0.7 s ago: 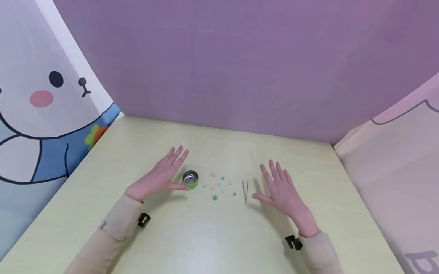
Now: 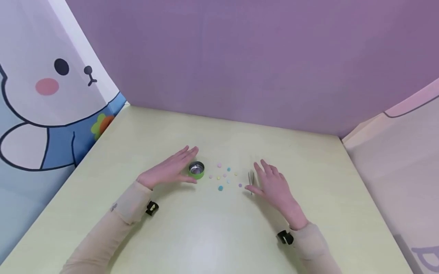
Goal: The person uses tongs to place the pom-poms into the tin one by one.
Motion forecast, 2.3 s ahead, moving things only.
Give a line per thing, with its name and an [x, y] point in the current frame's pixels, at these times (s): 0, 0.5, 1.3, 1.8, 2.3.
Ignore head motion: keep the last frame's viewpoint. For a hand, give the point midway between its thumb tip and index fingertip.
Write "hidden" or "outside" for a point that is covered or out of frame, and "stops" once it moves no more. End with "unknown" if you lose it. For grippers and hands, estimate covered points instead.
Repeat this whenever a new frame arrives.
right hand: [250, 176] [250, 181] [254, 184] [256, 184] [251, 181]

